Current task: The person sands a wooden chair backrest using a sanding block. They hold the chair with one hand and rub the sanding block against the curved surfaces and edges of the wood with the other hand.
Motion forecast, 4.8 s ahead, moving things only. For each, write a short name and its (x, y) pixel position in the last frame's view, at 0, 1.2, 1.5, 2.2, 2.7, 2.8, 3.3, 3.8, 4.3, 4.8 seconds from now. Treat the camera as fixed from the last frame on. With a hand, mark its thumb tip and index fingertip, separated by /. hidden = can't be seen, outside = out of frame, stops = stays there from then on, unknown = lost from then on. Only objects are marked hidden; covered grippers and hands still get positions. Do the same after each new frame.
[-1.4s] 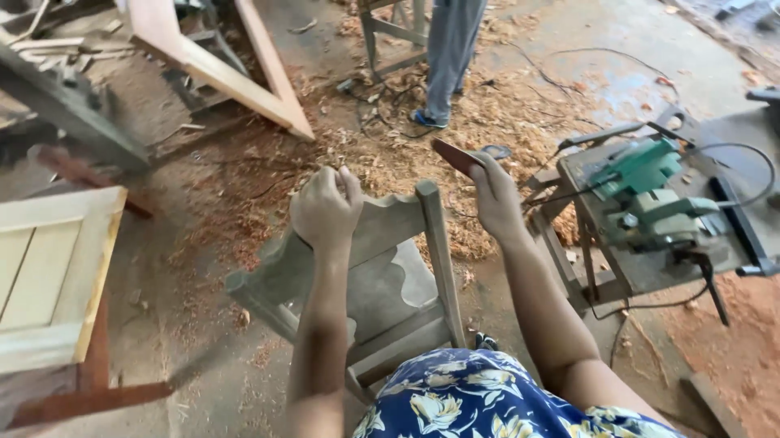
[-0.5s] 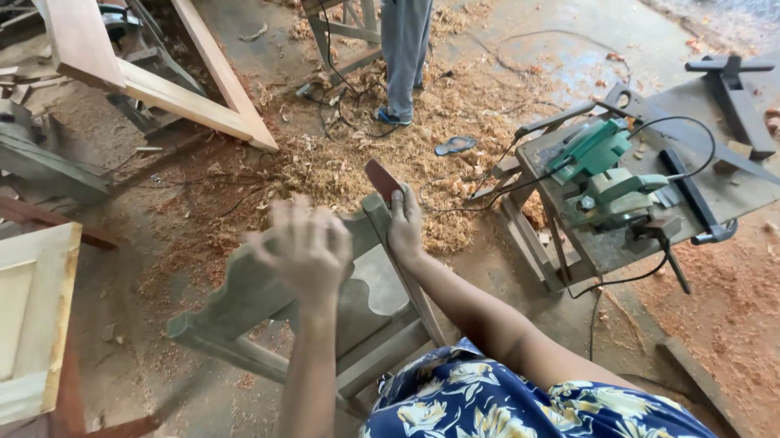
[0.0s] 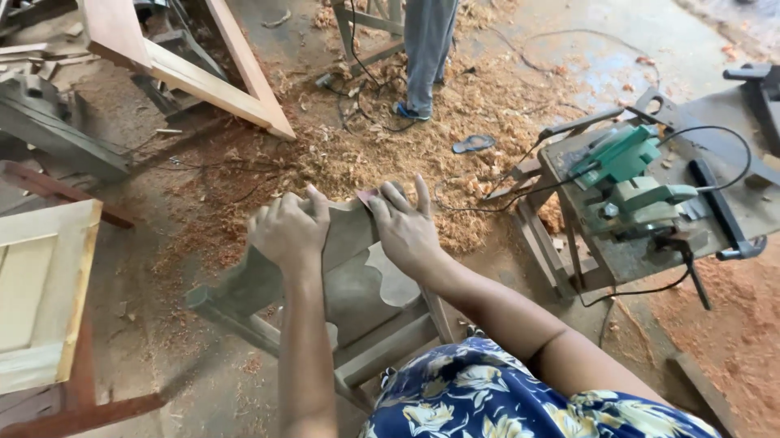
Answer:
reddish-brown sanding block: (369, 201) (376, 214) (350, 211) (362, 159) (370, 145) (368, 146) (352, 185) (357, 191) stops
left hand: (310, 189)/(300, 206) (305, 196)/(300, 213) (301, 193)/(300, 211) (297, 191)/(298, 205) (366, 218)/(336, 196) (367, 210)/(339, 184) (298, 175)/(294, 194) (294, 176)/(291, 192) (293, 173)/(292, 188) (294, 170)/(293, 185)
right hand: (382, 213)/(370, 199) (379, 212)/(369, 194) (360, 222)/(350, 205) (380, 156)/(365, 149) (385, 153)/(378, 157) (384, 155)/(374, 153) (355, 197)/(359, 191) (370, 215)/(351, 183) (378, 206)/(351, 186) (364, 193)/(345, 175)

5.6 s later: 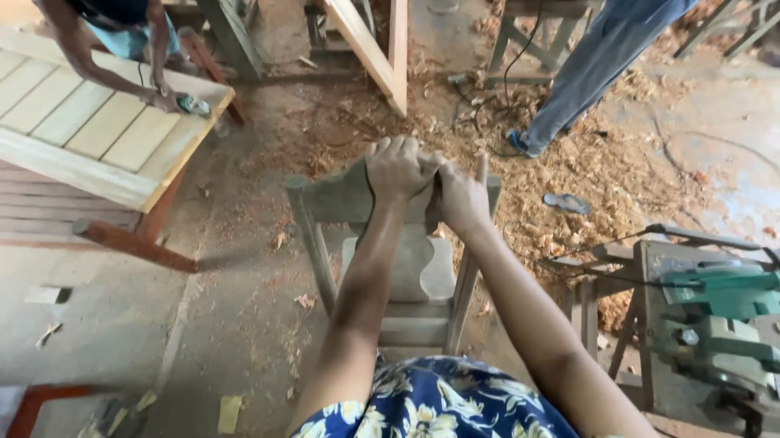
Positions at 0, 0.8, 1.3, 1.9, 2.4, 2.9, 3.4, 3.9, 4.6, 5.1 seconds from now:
grey-brown wooden chair with carved backrest: (397, 259) (400, 262) (400, 261) (398, 269) (404, 268) (413, 268) (418, 262) (423, 253) (418, 254) (416, 253)
reddish-brown sanding block: (439, 183) (460, 200) (463, 201) (462, 206) (466, 208) (466, 200) (468, 193) (469, 189) (466, 192) (468, 196)
left hand: (433, 159)/(412, 159) (439, 188)/(408, 173) (438, 175)/(411, 170) (431, 168)/(412, 183) (428, 165)/(414, 182) (422, 159)/(412, 175) (419, 161)/(411, 176) (420, 150)/(413, 166) (430, 159)/(413, 170) (428, 160)/(413, 170)
right hand: (442, 187)/(437, 171) (472, 208)/(461, 191) (474, 216)/(464, 190) (477, 220)/(464, 195) (479, 228)/(467, 197) (463, 216)/(467, 192) (455, 203)/(466, 190) (456, 202)/(467, 184) (457, 203)/(465, 186) (458, 214)/(467, 192)

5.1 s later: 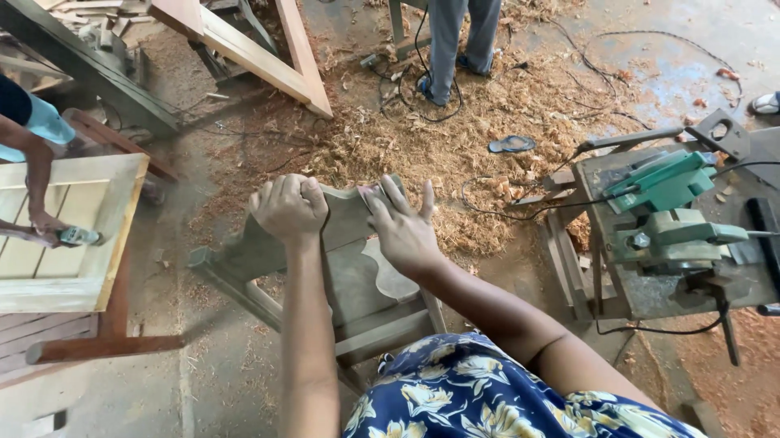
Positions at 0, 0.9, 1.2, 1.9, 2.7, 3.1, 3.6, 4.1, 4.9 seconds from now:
grey-brown wooden chair with carved backrest: (338, 270) (330, 275) (321, 269) (315, 274) (326, 275) (327, 268) (330, 255) (325, 259) (322, 268)
reddish-brown sanding block: (369, 196) (352, 200) (339, 192) (343, 186) (415, 268) (391, 218) (383, 166) (423, 201) (368, 179)
left hand: (311, 178)/(306, 190) (315, 192)/(305, 193) (306, 185)/(301, 185) (304, 185)/(299, 183) (296, 156)/(296, 168) (294, 154)/(293, 164) (293, 141)/(290, 141) (292, 143)/(293, 155) (301, 158)/(299, 175)
right hand: (365, 217)/(367, 192) (349, 205)/(347, 188) (346, 200)/(338, 187) (350, 201)/(338, 179) (430, 269)/(404, 263) (407, 230)/(388, 219) (415, 192)/(390, 172) (442, 221)/(420, 201) (370, 181)/(359, 151)

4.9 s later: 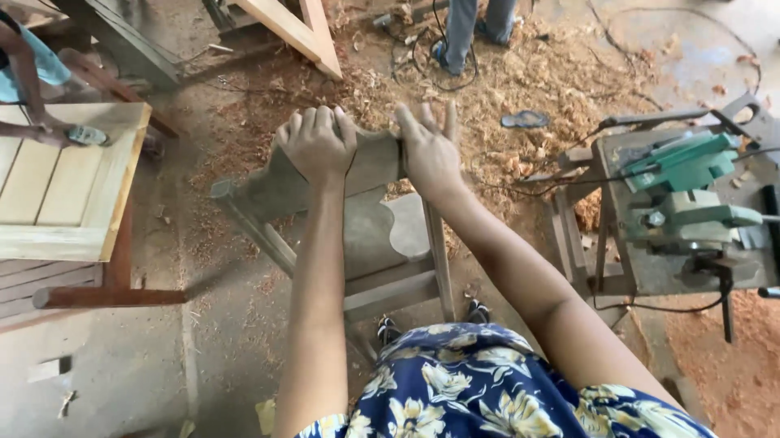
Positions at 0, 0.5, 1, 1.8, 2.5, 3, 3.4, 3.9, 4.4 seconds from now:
grey-brown wooden chair with carved backrest: (351, 225) (352, 230) (355, 230) (359, 230) (357, 230) (356, 231) (357, 235) (353, 239) (345, 240)
reddish-brown sanding block: (402, 136) (396, 146) (396, 137) (393, 144) (393, 144) (386, 141) (371, 158) (367, 155) (356, 141)
left hand: (337, 109)/(332, 128) (338, 110)/(333, 128) (336, 113)/(333, 129) (335, 117)/(332, 133) (340, 118)/(334, 134) (340, 120)/(332, 135) (342, 128)/(333, 139) (327, 123)/(326, 136) (279, 135)/(292, 158)
right hand: (403, 139)/(395, 106) (404, 146)/(399, 142) (402, 138)/(396, 135) (386, 148)/(392, 145) (380, 159)/(394, 138) (382, 149)/(381, 136) (365, 152)/(362, 135) (362, 151)/(361, 138) (361, 149)/(354, 132)

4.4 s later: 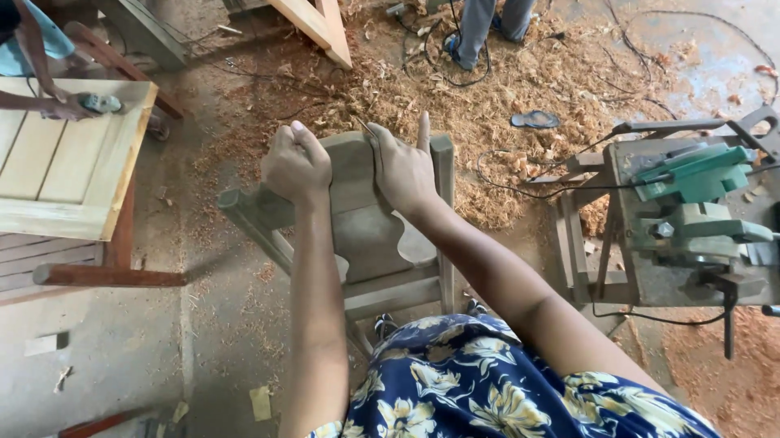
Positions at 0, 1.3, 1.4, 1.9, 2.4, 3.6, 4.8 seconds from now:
grey-brown wooden chair with carved backrest: (353, 237) (345, 223) (341, 220) (351, 237) (379, 238) (362, 284) (460, 190)
reddish-brown sanding block: (370, 136) (385, 131) (360, 127) (412, 114) (411, 132) (469, 220) (456, 179)
left hand: (293, 126)/(304, 150) (288, 104)/(300, 126) (284, 103)/(298, 127) (297, 108)/(306, 135) (302, 118)/(306, 141) (234, 165)/(259, 174) (373, 110)/(366, 108)
right hand: (375, 145)/(369, 127) (398, 151)/(379, 125) (374, 135)/(356, 108) (415, 125)/(405, 116) (422, 146)/(409, 129) (490, 221)/(476, 220) (466, 170)/(458, 174)

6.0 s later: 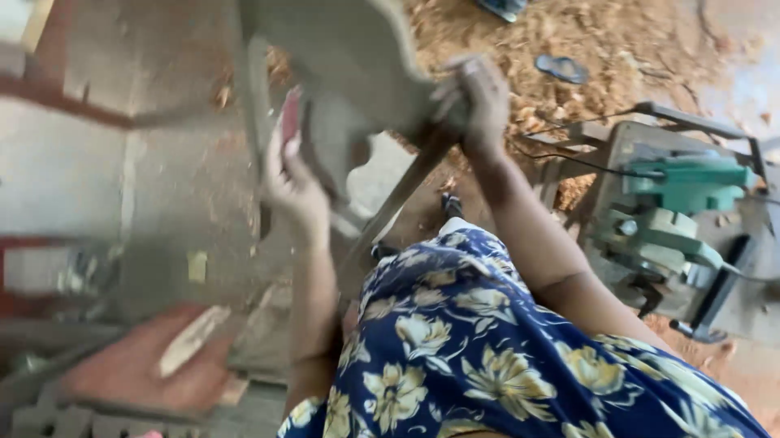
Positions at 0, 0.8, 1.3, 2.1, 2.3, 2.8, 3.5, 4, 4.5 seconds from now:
grey-brown wooden chair with carved backrest: (347, 134) (346, 106) (347, 97) (346, 108) (332, 119) (317, 146) (304, 134) (307, 163) (324, 173)
reddish-brown sanding block: (291, 119) (412, 72) (421, 60) (370, 84) (353, 64) (278, 5) (360, 93) (323, 108) (315, 112)
left hand: (293, 146)/(287, 124) (453, 117)/(408, 68) (451, 123)/(426, 72) (410, 120)/(377, 79) (388, 105)/(353, 54) (334, 41)/(291, 6) (414, 133)/(352, 96) (369, 124)/(322, 106) (361, 111)/(316, 100)
right hand: (464, 68)/(444, 72) (493, 39)/(474, 55) (490, 43)/(472, 55) (427, 74)/(429, 7) (418, 95)/(417, 66) (378, 0)/outside (364, 14)/outside (361, 11)/outside (366, 34)/outside

